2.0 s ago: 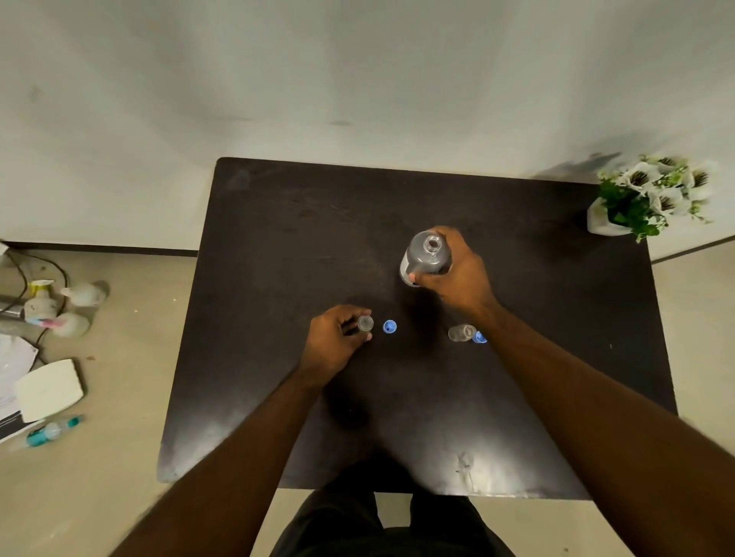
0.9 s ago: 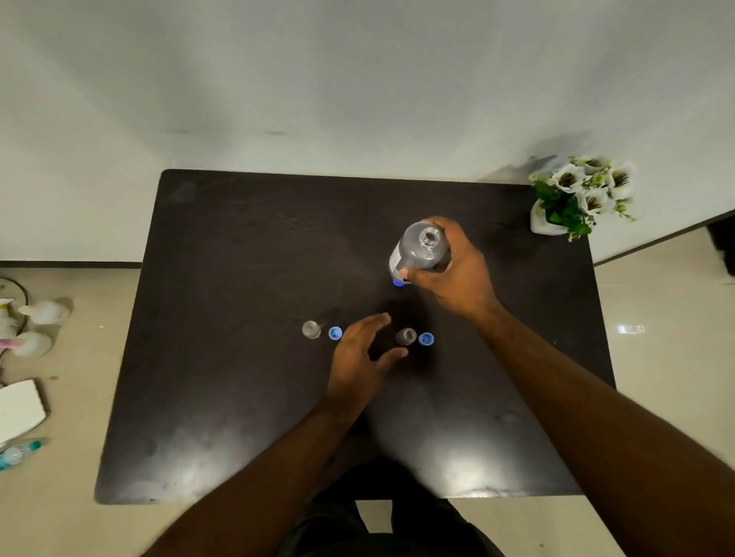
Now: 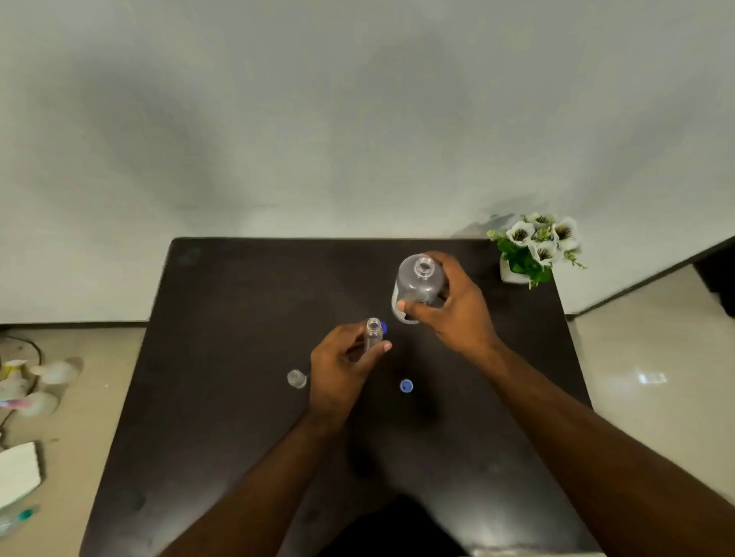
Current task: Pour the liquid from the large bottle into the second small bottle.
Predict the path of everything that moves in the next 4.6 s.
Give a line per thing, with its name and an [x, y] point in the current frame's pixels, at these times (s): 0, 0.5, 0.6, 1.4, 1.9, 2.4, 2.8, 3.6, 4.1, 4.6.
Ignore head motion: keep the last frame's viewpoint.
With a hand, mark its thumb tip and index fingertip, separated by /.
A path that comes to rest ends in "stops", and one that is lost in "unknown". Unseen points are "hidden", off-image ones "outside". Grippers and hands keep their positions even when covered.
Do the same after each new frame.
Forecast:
large clear bottle with blue and white label: [418, 287] [485, 97] outside hidden hidden hidden hidden hidden hidden hidden
small clear bottle: [373, 334] [346, 126] [350, 26] hidden hidden hidden hidden hidden hidden hidden
left hand: [385, 345]/[377, 330] [385, 155]/[361, 124] [408, 60]/outside unknown
right hand: [399, 304]/[421, 257] [424, 132]/outside [452, 51]/outside unknown

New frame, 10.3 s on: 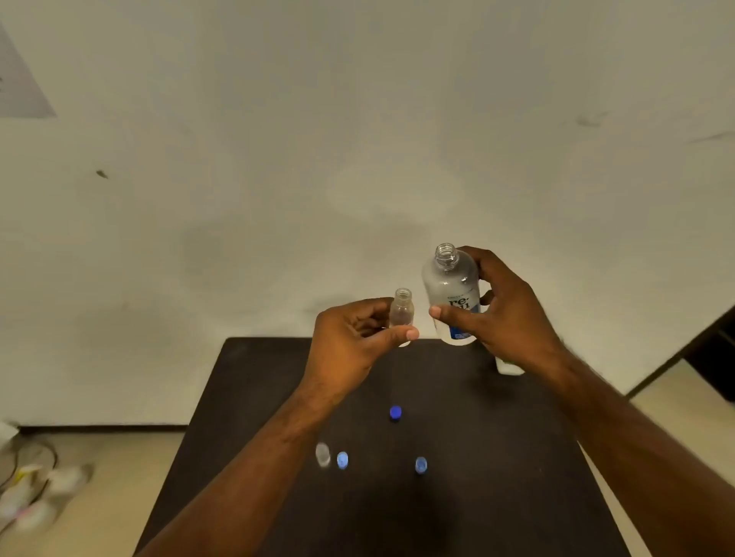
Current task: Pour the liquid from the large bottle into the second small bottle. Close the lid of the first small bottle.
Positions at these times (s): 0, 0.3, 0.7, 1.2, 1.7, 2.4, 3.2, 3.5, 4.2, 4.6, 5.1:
large clear bottle with blue and white label: [452, 294] [415, 351] [385, 389] [375, 395] stops
small clear bottle: [323, 455] [323, 455] [323, 455] [323, 455] [323, 455] [323, 455] [323, 454] [319, 449] [386, 359] [433, 274] [443, 219]
small clear bottle: [401, 316] [384, 401] [381, 457] stops
small light blue cap: [342, 459] [342, 459] [342, 459] [342, 459] [342, 459] [342, 459] [341, 460] [343, 462] [419, 336] [460, 231] [450, 170]
left hand: [415, 329]/[408, 304] [393, 417]/[390, 394] [390, 467]/[390, 448] [388, 468]/[387, 450] [388, 468]/[386, 445] [337, 487]/[331, 471] [324, 467]/[324, 446] [323, 461]/[326, 444] [388, 373]/[390, 349] [440, 293]/[442, 277] [452, 234]/[462, 203]
right hand: [430, 309]/[451, 251] [402, 368]/[417, 320] [380, 411]/[385, 368] [373, 417]/[375, 378] [374, 421]/[375, 382] [377, 450]/[380, 430] [337, 465]/[343, 450] [336, 466]/[341, 459] [413, 352]/[427, 320] [476, 234]/[455, 210] [463, 155]/[427, 144]

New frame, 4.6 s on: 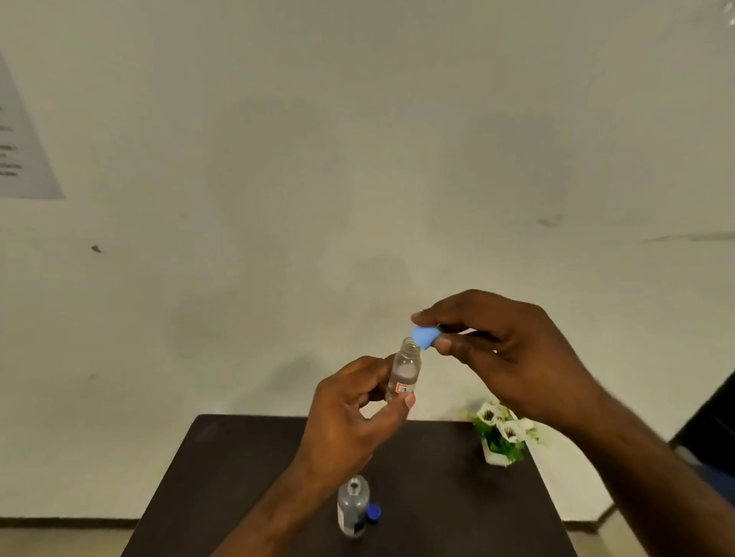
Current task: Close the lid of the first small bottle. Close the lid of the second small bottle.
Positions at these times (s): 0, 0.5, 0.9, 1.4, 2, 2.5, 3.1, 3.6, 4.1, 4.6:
small clear bottle: [403, 372] [404, 329] [390, 317] [384, 318] [379, 309] [384, 315] [339, 426] outside outside outside
small light blue cap: [425, 335] [411, 286] [396, 269] [388, 273] [380, 269] [382, 275] [338, 406] [300, 555] outside outside
left hand: [410, 392]/[413, 375] [415, 342]/[422, 316] [402, 334]/[402, 302] [396, 333]/[396, 299] [389, 322]/[389, 291] [393, 335]/[392, 300] [351, 439]/[347, 416] outside outside outside
right hand: [440, 339]/[419, 317] [421, 274]/[390, 264] [412, 241]/[377, 217] [405, 267]/[366, 251] [356, 272]/[366, 260] [388, 265]/[360, 257] [343, 399]/[325, 391] [342, 536]/[333, 510] outside outside

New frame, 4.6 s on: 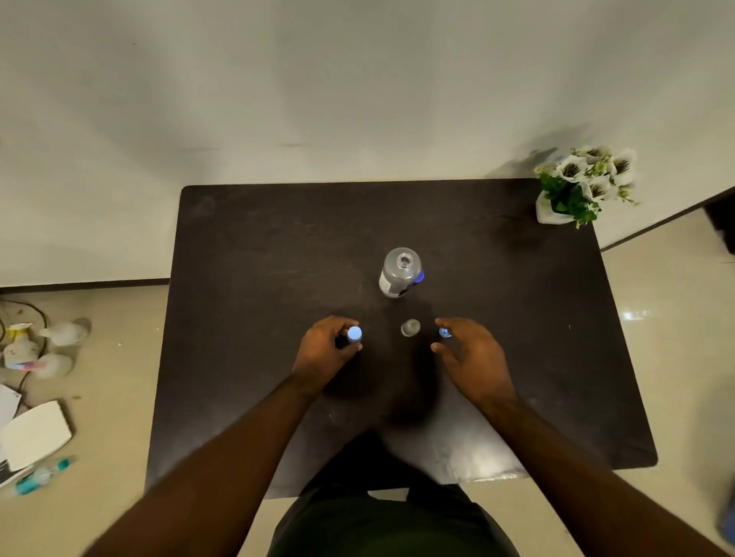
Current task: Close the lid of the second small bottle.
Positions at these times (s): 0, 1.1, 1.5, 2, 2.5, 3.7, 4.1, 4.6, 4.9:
small clear bottle: [410, 328] [410, 328] [414, 329] [461, 321] [635, 215] outside hidden outside outside
small light blue cap: [444, 332] [444, 332] [448, 331] [501, 309] outside hidden hidden hidden hidden
left hand: [359, 349]/[356, 327] [421, 345]/[398, 318] [423, 336]/[411, 318] [474, 326]/[463, 309] [637, 237]/[633, 201] outside outside outside outside
right hand: [437, 348]/[439, 324] [448, 340]/[453, 315] [445, 337]/[443, 320] [497, 322]/[495, 294] [711, 160]/outside unknown

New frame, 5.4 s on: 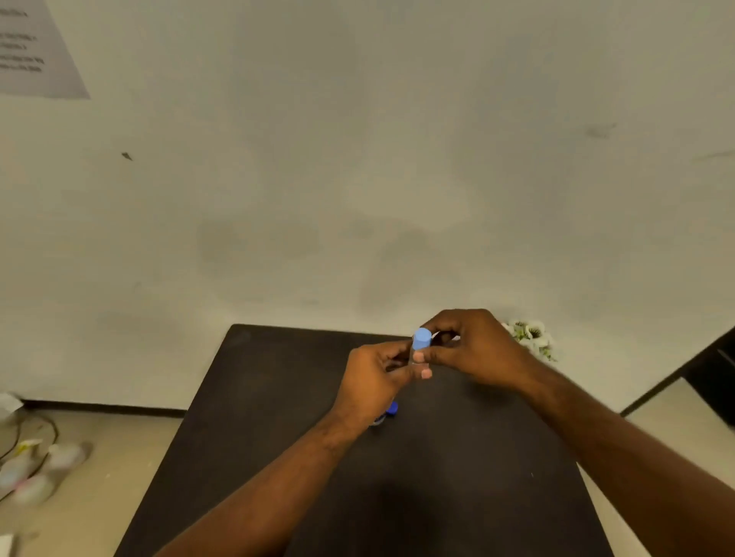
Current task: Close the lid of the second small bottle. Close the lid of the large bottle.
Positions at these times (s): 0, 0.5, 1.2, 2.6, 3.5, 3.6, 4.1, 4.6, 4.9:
large clear bottle with blue and white label: [378, 420] [378, 420] [378, 420] [379, 382] [409, 187] [406, 182] [399, 192] stops
small clear bottle: [419, 357] [393, 416] [387, 443] [388, 435] hidden hidden hidden hidden hidden
small light blue cap: [421, 338] [395, 408] [389, 437] [393, 436] hidden hidden hidden hidden hidden
dark blue cap: [393, 408] [393, 408] [393, 408] [407, 394] [429, 121] [424, 114] [412, 121] [413, 118] [409, 109]
left hand: [426, 368]/[424, 350] [368, 430]/[360, 395] [346, 415]/[339, 389] [387, 396]/[386, 366] [432, 188]/[418, 148] [432, 179]/[416, 146] stops
right hand: [417, 354]/[416, 340] [393, 427]/[393, 419] [392, 457]/[390, 443] [407, 405]/[407, 388] [438, 131]/[418, 109] [437, 121]/[411, 106] [390, 116]/[413, 125] [381, 129]/[416, 130] [406, 129]/[386, 113]

